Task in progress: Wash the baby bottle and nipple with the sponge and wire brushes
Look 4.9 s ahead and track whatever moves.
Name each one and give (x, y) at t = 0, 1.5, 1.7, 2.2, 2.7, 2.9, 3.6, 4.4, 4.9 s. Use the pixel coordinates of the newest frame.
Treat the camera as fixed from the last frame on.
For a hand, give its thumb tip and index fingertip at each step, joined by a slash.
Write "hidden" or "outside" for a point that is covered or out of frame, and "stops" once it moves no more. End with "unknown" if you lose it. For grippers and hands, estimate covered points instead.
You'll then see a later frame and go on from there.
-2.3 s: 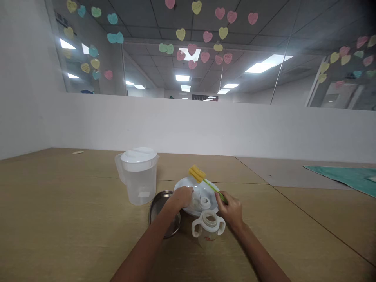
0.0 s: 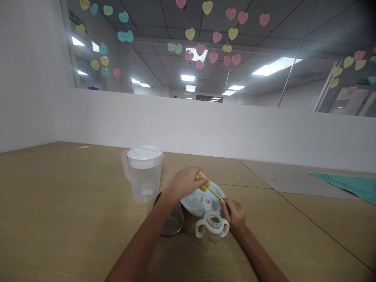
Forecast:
yellow sponge brush with green handle: (211, 191) (217, 182) (212, 193) (220, 181) (217, 182) stops
clear bottle cap: (200, 178) (208, 174) (204, 167) (178, 176) hidden hidden hidden (168, 196) (168, 196)
left hand: (207, 180)/(204, 177) (210, 184)/(213, 160) (203, 174)/(207, 161) (175, 180)/(180, 168) (174, 193)/(175, 184) (168, 195)/(172, 188) (169, 199)/(172, 192) (199, 207)/(198, 204) (197, 211)/(199, 200)
right hand: (221, 203)/(221, 205) (225, 197)/(225, 204) (221, 203)/(221, 207) (228, 197)/(228, 204) (226, 197)/(227, 205) stops

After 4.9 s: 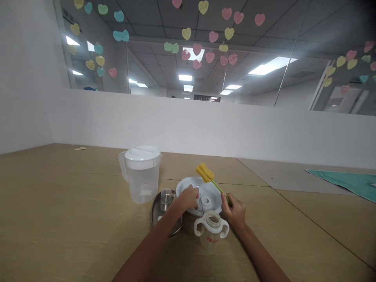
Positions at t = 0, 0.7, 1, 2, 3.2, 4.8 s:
yellow sponge brush with green handle: (213, 182) (213, 183) (212, 185) (212, 184) (208, 189) (207, 187)
clear silicone nipple: hidden (193, 170) (196, 178) hidden (197, 171) hidden
left hand: (196, 210)/(198, 200) (197, 182)/(194, 172) (192, 184)/(197, 183) (195, 184)/(204, 187) (193, 171)/(197, 170) unknown

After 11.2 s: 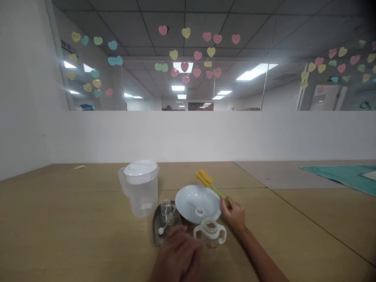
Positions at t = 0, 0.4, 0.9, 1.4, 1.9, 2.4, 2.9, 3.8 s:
yellow sponge brush with green handle: (213, 186) (214, 186) (214, 185) (215, 184) (215, 186) (214, 190) (207, 192) (213, 188)
white screw ring: (200, 212) (200, 212) (201, 211) (204, 200) (198, 175) (202, 176) (192, 172) (175, 206)
left hand: (196, 262)/(209, 263) (200, 198)/(199, 199) (204, 212)/(203, 207) (208, 202)/(208, 198) (198, 171)/(198, 171) (202, 170)/(203, 170) (192, 176)/(191, 162) (180, 205)/(177, 197)

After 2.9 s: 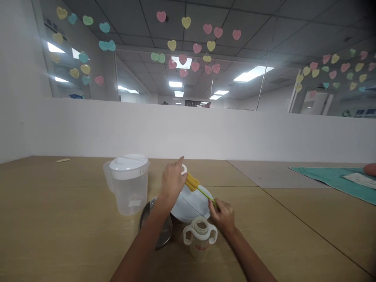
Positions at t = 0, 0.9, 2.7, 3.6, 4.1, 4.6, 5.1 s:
yellow sponge brush with green handle: (200, 190) (205, 186) (202, 187) (201, 188) (201, 187) (206, 185) (206, 185)
white screw ring: (184, 169) (165, 204) (160, 214) (161, 217) (161, 217) stops
thin wire brush: (191, 206) (191, 206) (191, 206) (191, 206) (191, 206) (191, 206) (207, 214)
left hand: (184, 173)/(184, 158) (170, 204)/(167, 195) (165, 215)/(165, 208) (162, 217)/(161, 211) (161, 217)/(160, 213) (177, 197)/(176, 198) (209, 218)/(207, 213)

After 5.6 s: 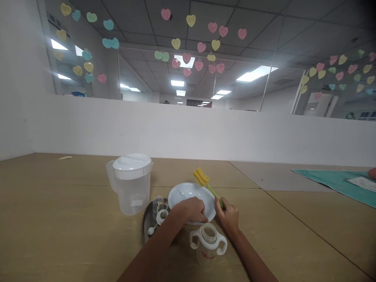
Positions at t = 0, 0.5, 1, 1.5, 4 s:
thin wire brush: (204, 217) (199, 211) (195, 207) (190, 215) (191, 213)
baby bottle with white handles: (208, 244) (208, 244) (208, 244) (208, 244) (214, 194)
left hand: (207, 224)/(204, 221) (198, 213)/(201, 215) (191, 204)/(197, 207) (192, 207)/(195, 203) (218, 202)/(217, 184)

